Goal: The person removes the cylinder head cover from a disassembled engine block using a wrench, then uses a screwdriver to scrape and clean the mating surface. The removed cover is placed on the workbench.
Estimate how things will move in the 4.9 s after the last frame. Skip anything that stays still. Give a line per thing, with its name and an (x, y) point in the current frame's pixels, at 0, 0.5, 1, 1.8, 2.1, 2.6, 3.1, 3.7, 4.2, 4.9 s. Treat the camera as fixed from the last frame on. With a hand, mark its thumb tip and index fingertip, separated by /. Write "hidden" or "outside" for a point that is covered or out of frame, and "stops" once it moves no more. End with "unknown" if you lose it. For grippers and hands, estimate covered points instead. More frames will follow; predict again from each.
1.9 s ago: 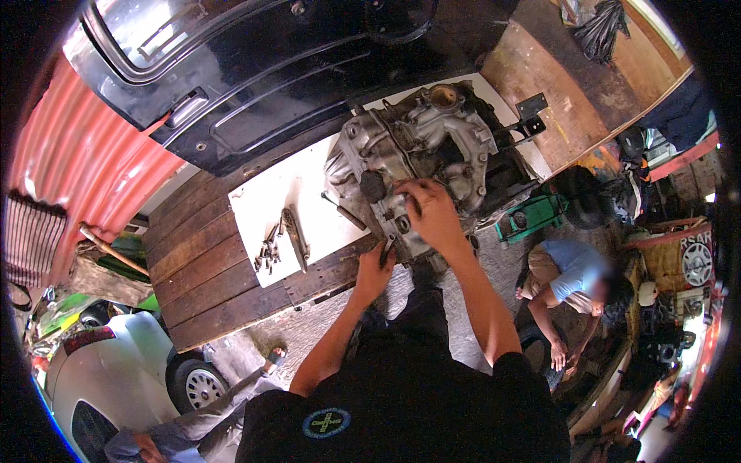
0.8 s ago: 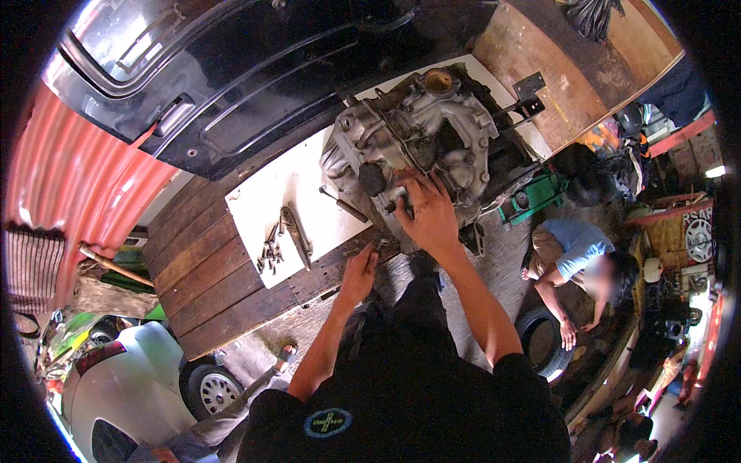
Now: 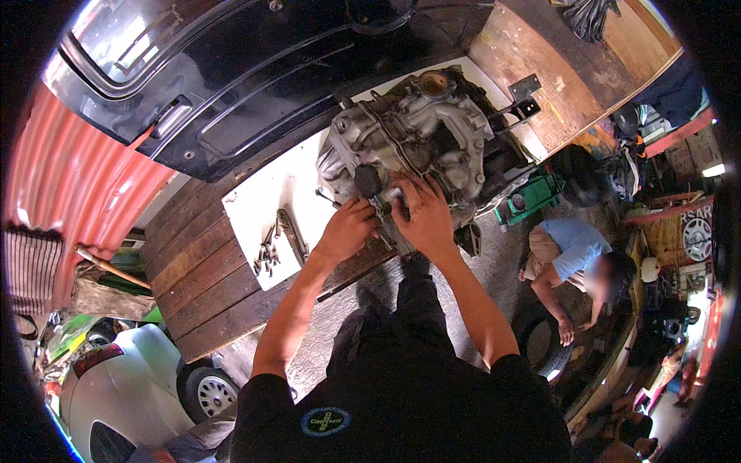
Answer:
metal combination wrench: (381, 236) (391, 260) (380, 256) (377, 238) (377, 237) (376, 238) (377, 236) (377, 238) (389, 264) (372, 247)
left hand: (372, 234)/(375, 225) (389, 263)/(394, 279) (377, 259)/(376, 257) (366, 236)/(372, 235) (369, 235)/(370, 234) (364, 237)/(364, 230) (369, 238)/(371, 236) (369, 237)/(372, 229) (384, 264)/(395, 275) (359, 246)/(365, 242)
right hand: (397, 202)/(398, 173) (397, 204)/(397, 176) (398, 199)/(397, 177) (398, 198)/(398, 184) (399, 198)/(398, 183) (397, 198)/(397, 186) (397, 199)/(398, 186) (390, 211)/(381, 198) (391, 213)/(382, 207) (391, 214)/(383, 207)

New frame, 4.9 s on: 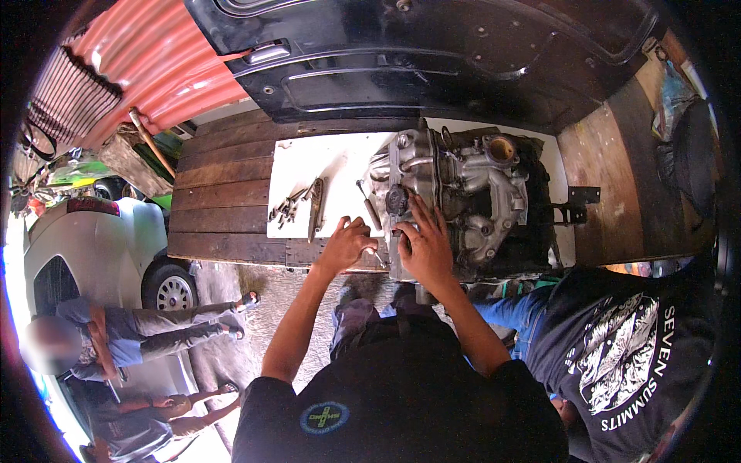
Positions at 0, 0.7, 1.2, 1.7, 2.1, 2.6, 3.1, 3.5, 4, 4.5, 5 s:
metal combination wrench: (375, 255) (381, 272) (375, 275) (376, 254) (377, 253) (381, 253) (378, 263) (382, 271) (375, 261) (385, 253) (385, 253)
left hand: (365, 248)/(372, 248) (379, 277)/(380, 286) (364, 277)/(366, 275) (373, 252)/(374, 245) (365, 247)/(376, 242) (367, 244)/(381, 245) (373, 261)/(377, 257) (379, 281)/(385, 288) (360, 255)/(370, 253) (374, 241)/(387, 238) (376, 243)/(387, 240)

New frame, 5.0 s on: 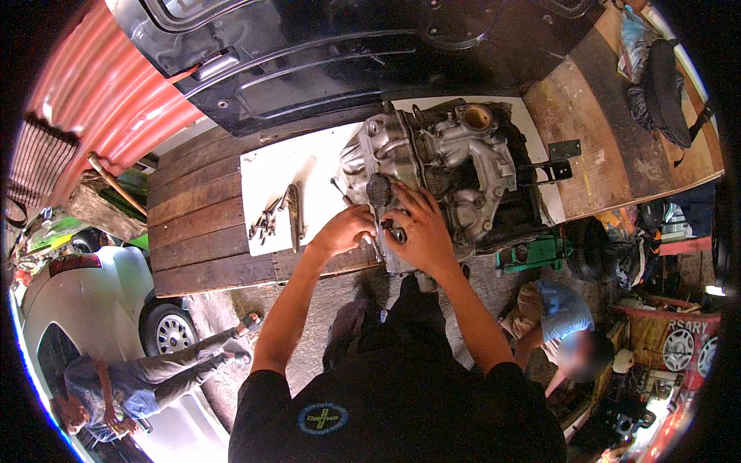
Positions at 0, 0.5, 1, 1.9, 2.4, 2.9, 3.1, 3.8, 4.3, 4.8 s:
metal combination wrench: (375, 247) (377, 267) (371, 249) (372, 246) (367, 243) (363, 244) (365, 242) (359, 245) (357, 245) (351, 248)
left hand: (364, 239)/(375, 234) (374, 275)/(381, 286) (383, 259)/(377, 253) (384, 261)/(382, 258) (382, 259)/(382, 258) (378, 259)/(380, 257) (377, 256)/(378, 256) (372, 258)/(374, 257) stops

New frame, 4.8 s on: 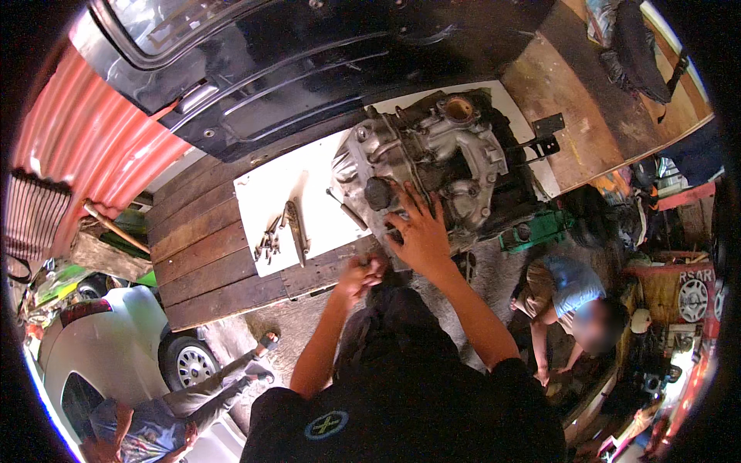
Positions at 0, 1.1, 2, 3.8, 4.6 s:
metal combination wrench: (357, 255) (357, 192) (348, 184) (216, 249) (219, 236)
cylinder head cover with black oil cap: (382, 189) (382, 183) (374, 188) (247, 241) (238, 220)
left hand: (380, 260)/(381, 264) (372, 196)/(361, 197) (381, 205)/(366, 193) (224, 250)/(231, 243) (221, 241)/(233, 240)
right hand: (389, 235)/(392, 223) (389, 238)/(389, 225) (389, 243)/(399, 213) (272, 264)/(281, 247) (258, 233)/(265, 221)

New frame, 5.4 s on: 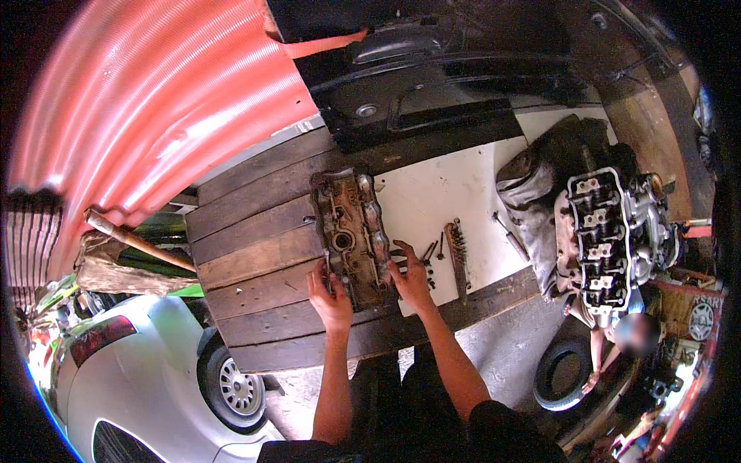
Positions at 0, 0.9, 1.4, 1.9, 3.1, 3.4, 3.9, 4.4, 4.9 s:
metal combination wrench: (326, 271) (418, 250) (419, 249) (424, 253) stops
dark-handled screwdriver: (511, 237) (508, 233) (500, 240) (544, 276) (639, 232) (639, 223) (637, 224) (637, 227) (634, 244)
left hand: (333, 276)/(327, 261) (411, 275)/(408, 247) (421, 277)/(409, 258) (454, 290)/(455, 276) (579, 275)/(580, 267) (584, 269)/(584, 262) (580, 267)/(579, 261) stops
right hand: (389, 262)/(399, 242) (504, 253)/(512, 236) (497, 256)/(502, 241) (529, 286)/(536, 262) (624, 243)/(622, 227) (624, 239)/(621, 226) (623, 237)/(621, 227) (623, 235)/(620, 223) (621, 247)/(619, 237)

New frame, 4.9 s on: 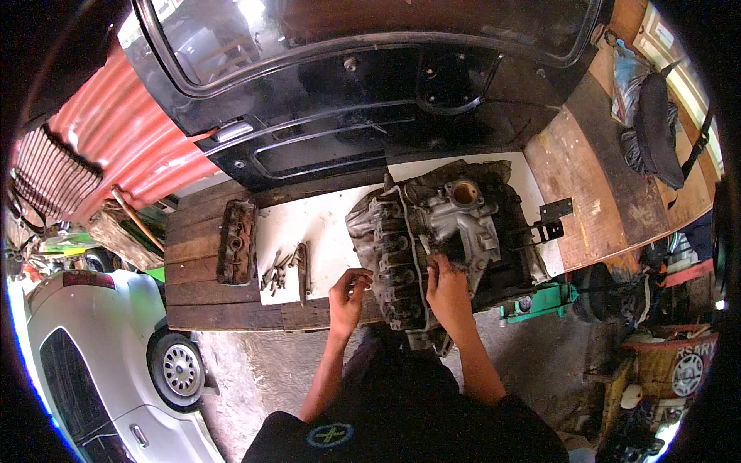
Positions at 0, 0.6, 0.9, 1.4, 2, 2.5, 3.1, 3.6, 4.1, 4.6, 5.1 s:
dark-handled screwdriver: (428, 256) (425, 235) (429, 250) (424, 231) (427, 240) (430, 254) (430, 250) (424, 237) (421, 229) (427, 238) (426, 246)
right hand: (430, 265)/(434, 256) (425, 251)/(431, 241) (429, 259)/(434, 251) (426, 251)/(430, 243) (431, 258)/(436, 247) (431, 265)/(436, 254) (435, 259)/(439, 250) (422, 258)/(430, 246) (418, 246)/(423, 235) (426, 243)/(433, 235) (426, 251)/(433, 240)

